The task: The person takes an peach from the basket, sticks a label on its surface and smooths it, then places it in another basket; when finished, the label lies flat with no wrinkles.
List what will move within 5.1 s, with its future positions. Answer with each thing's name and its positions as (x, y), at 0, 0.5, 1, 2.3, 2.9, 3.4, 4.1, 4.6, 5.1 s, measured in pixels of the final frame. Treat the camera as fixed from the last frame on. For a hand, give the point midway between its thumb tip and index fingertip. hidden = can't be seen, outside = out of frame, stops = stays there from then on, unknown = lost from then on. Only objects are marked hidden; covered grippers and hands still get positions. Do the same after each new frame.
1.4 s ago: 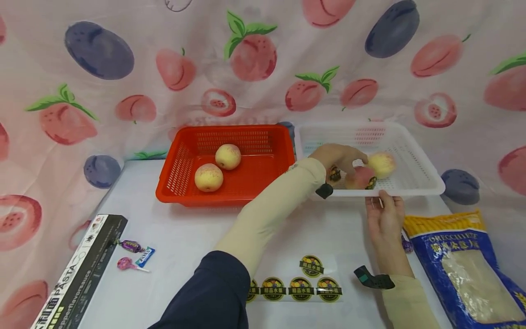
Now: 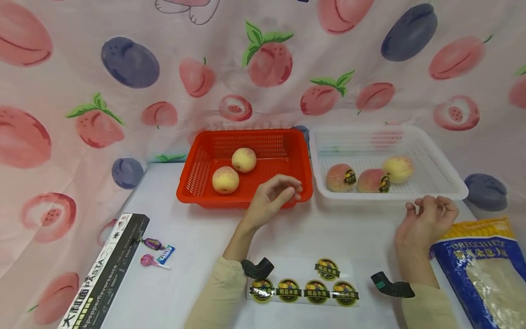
left hand: (298, 189) (246, 201) (223, 202) stops
right hand: (430, 195) (398, 190) (343, 174) (245, 168) (226, 175) (221, 178) (219, 179) (218, 187) (221, 183)

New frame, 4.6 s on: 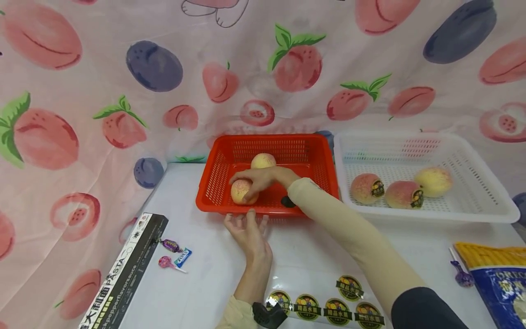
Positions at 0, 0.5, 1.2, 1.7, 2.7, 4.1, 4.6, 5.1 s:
yellow-pink peach: (243, 191) (247, 186) (258, 181) (271, 187) (305, 221) (314, 241) stops
round black-gold label: (349, 288) (349, 288) (349, 288) (349, 288) (349, 288) (349, 288) (359, 280) (317, 253)
left hand: (244, 208) (245, 208) (245, 208) (245, 208) (248, 209) (309, 278) (317, 275) (312, 253)
right hand: (238, 193) (241, 189) (253, 185) (264, 190) (300, 228) (341, 287) (353, 285) (329, 250)

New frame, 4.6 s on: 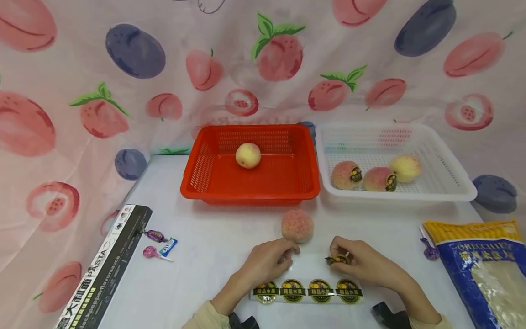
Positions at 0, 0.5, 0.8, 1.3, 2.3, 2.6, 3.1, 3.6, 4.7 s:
yellow-pink peach: (298, 226) (298, 226) (297, 225) (297, 225) (299, 226) (298, 226) (298, 227) (295, 229) (304, 204)
round black-gold label: (339, 259) (299, 236) (298, 233) (298, 232) (300, 233) (300, 233) (299, 233) (301, 233) (314, 205)
left hand: (300, 257) (295, 236) (290, 230) (293, 232) (294, 235) (289, 233) (299, 226) (298, 231) (316, 209)
right hand: (333, 264) (311, 232) (306, 220) (299, 221) (299, 216) (327, 211) (400, 201) (409, 190) (407, 190)

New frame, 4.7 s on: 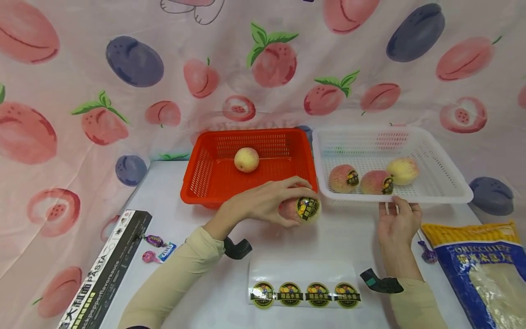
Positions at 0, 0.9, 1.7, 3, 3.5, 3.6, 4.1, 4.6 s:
yellow-pink peach: (299, 207) (310, 177) (327, 139) (339, 146) (343, 150) (341, 153) stops
round black-gold label: (307, 208) (317, 175) (335, 138) (348, 143) (351, 149) (348, 151) (355, 155) (355, 155)
left hand: (310, 212) (322, 184) (335, 141) (347, 146) (352, 153) (350, 153) (348, 148) (322, 173)

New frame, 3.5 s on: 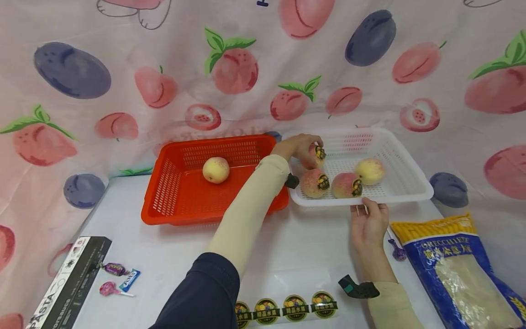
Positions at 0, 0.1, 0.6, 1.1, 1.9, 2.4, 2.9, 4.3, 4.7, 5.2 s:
yellow-pink peach: (215, 170) (215, 170) (215, 170) (215, 170) (215, 170) (215, 170) (215, 170) (215, 170) (223, 170) (256, 222)
left hand: (320, 156) (319, 157) (315, 152) (289, 180) (228, 227) (207, 223) (202, 216) (201, 214) stops
right hand: (370, 193) (370, 193) (369, 193) (372, 195) (376, 200) (324, 185) (241, 165) (210, 174) (220, 177) (257, 232)

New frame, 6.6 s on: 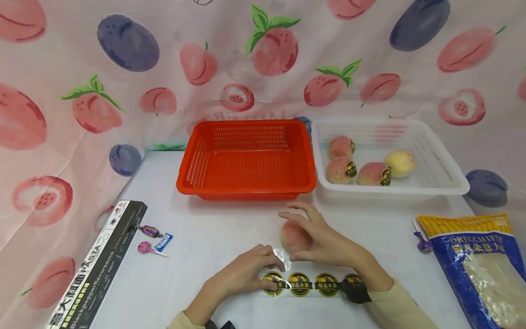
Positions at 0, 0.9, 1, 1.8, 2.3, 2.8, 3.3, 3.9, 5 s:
round black-gold label: (274, 284) (274, 284) (271, 282) (293, 262) (304, 250) (304, 245) (300, 238) (303, 238) (303, 233)
left hand: (282, 280) (279, 278) (279, 277) (290, 260) (298, 244) (299, 231) (298, 229) (306, 233) (297, 227)
right hand: (287, 237) (283, 281) (284, 282) (301, 266) (313, 252) (315, 248) (305, 228) (303, 222) (306, 226)

